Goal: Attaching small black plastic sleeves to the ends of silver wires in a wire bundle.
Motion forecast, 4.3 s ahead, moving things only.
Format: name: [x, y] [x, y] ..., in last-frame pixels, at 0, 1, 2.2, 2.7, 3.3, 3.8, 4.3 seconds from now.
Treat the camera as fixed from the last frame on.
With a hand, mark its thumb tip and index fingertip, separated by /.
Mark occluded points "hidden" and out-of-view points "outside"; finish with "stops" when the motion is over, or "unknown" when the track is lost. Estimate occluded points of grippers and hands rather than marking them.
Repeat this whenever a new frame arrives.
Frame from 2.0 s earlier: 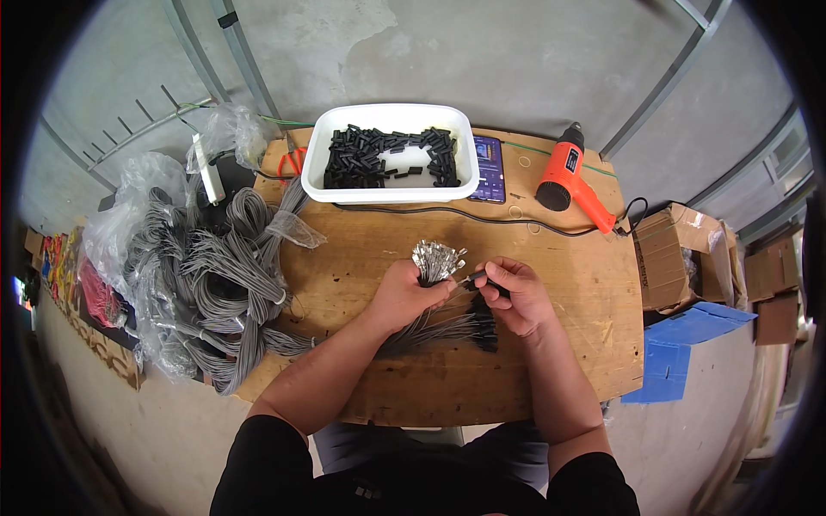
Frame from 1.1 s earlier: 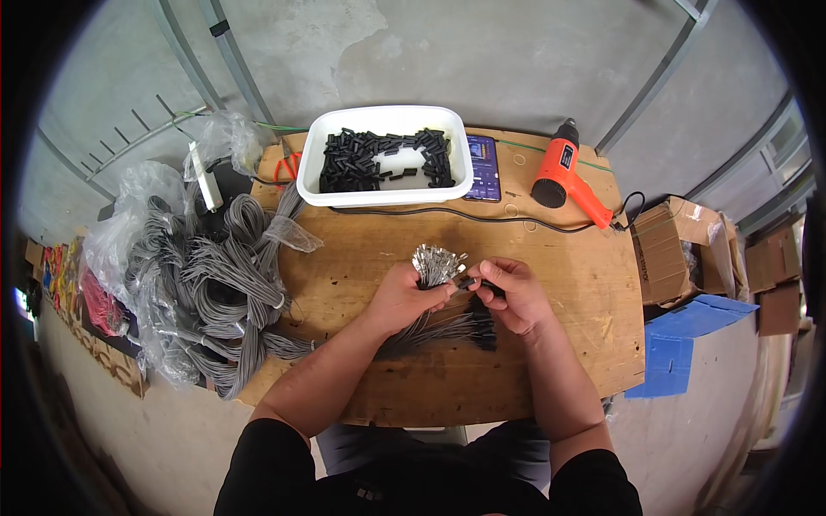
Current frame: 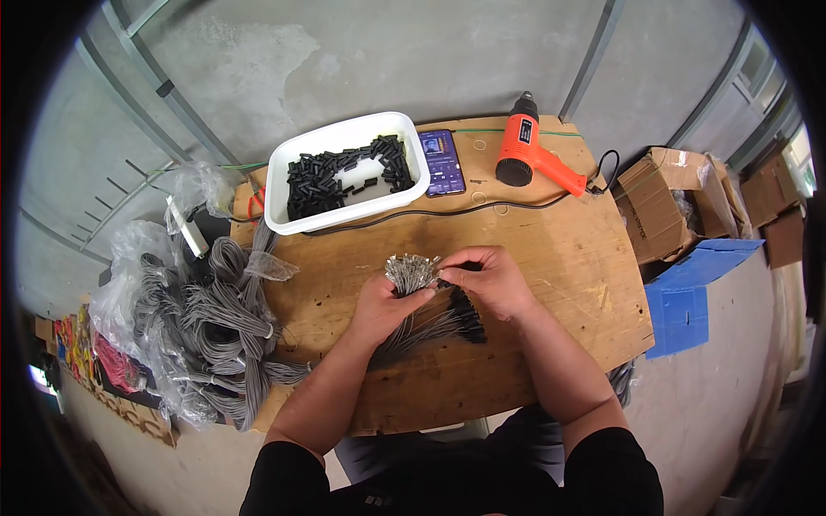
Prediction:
right hand: [446, 272]/[443, 269] [463, 250]/[453, 246] [459, 260]/[451, 255] [454, 270]/[449, 260] stops

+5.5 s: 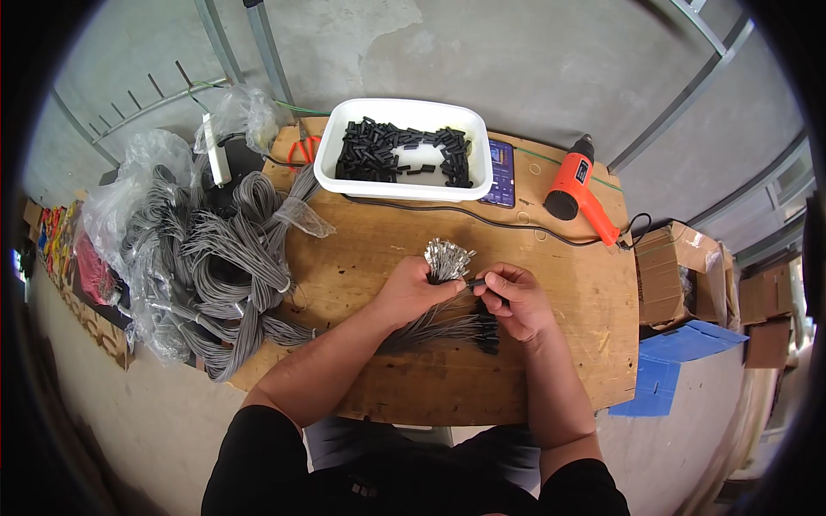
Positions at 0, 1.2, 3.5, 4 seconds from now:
handful of small black plastic sleeves: [497, 294] [508, 274] [505, 286] [505, 275]
right hand: [492, 273]/[483, 276] [490, 271]/[486, 267] [505, 262]/[487, 257] [486, 274]/[484, 267]

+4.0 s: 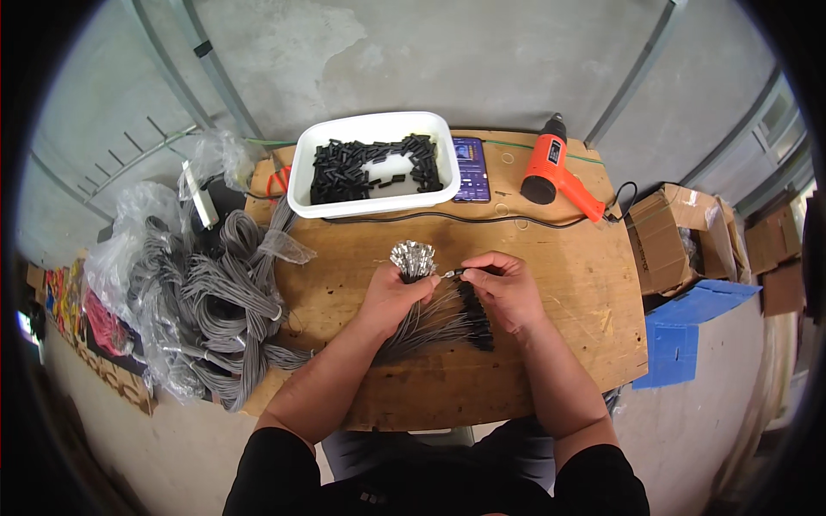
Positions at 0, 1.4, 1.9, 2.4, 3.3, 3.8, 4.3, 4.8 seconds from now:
handful of small black plastic sleeves: [488, 271] [489, 276] [487, 281] [483, 289] [494, 266] [479, 281] stops
left hand: [436, 279]/[431, 279] [442, 282]/[438, 282] [442, 281]/[438, 283] [440, 286]/[437, 285] [440, 293]/[439, 278] stops
right hand: [468, 273]/[466, 266] [468, 280]/[466, 270] [483, 257]/[471, 263] [472, 266]/[463, 271] [476, 264]/[472, 260] [454, 288]/[450, 279] [456, 285]/[455, 284] [458, 283]/[456, 283]

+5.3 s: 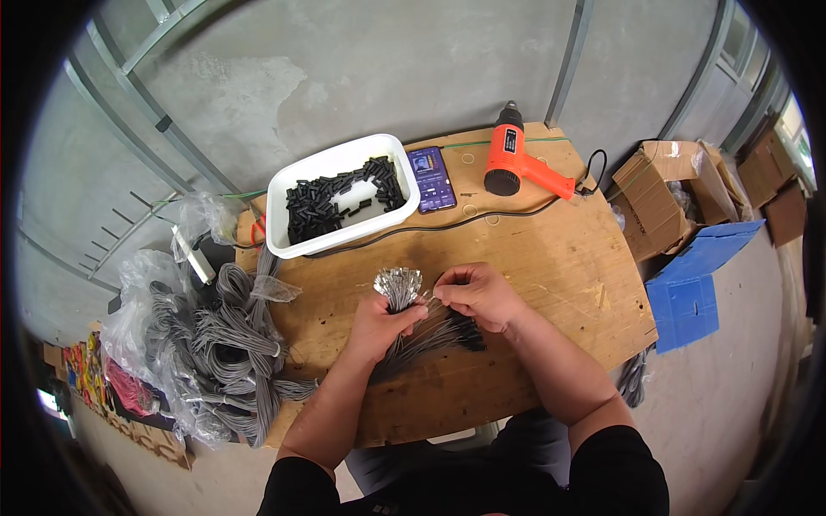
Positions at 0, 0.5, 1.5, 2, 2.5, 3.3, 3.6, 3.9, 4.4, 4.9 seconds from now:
handful of small black plastic sleeves: [460, 285] [468, 283] [477, 277] [467, 275] [463, 278] [468, 280] [464, 279] [465, 291] [456, 290] hidden
right hand: [438, 290]/[437, 291] [455, 268]/[444, 262] [468, 261]/[455, 250] [452, 276]/[444, 273] [446, 285]/[441, 277] [447, 288]/[441, 280] [451, 277]/[443, 272] [451, 274]/[446, 277] [446, 279]/[442, 284] [474, 234]/[465, 222]

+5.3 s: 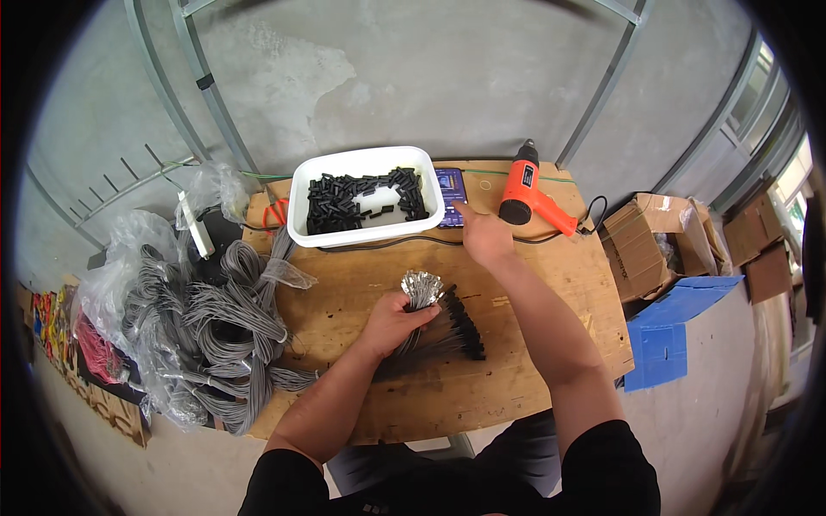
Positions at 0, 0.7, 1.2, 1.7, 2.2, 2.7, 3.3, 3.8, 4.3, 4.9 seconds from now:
right hand: [468, 220]/[460, 204] [480, 224]/[475, 215] [498, 338]/[495, 329] [544, 476]/[559, 463] [524, 466]/[541, 455] [499, 224]/[490, 202] [466, 227]/[450, 207] [474, 229]/[463, 208] [470, 227]/[461, 212] [480, 230]/[470, 208]

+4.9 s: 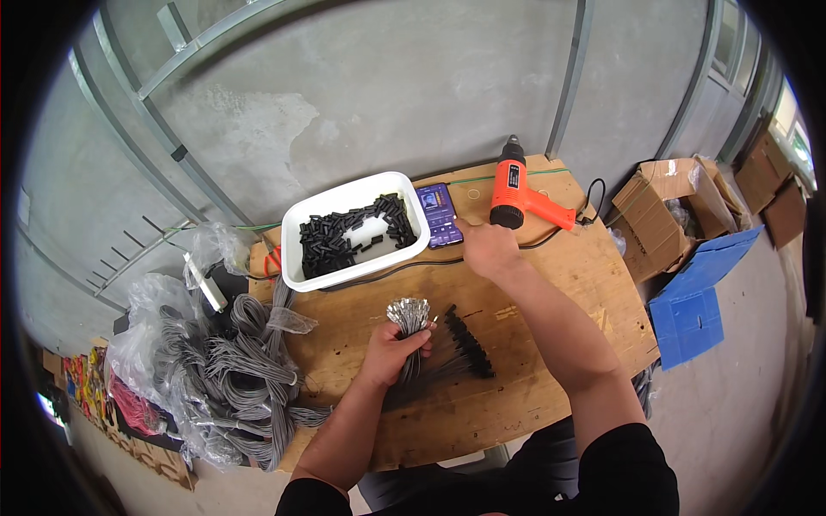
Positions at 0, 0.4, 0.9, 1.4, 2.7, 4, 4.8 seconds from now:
right hand: [477, 242]/[463, 220] [477, 241]/[461, 217] [472, 242]/[457, 224] [481, 238]/[469, 220] [438, 312]/[437, 310] [476, 287]/[471, 285] [456, 314]/[451, 305]

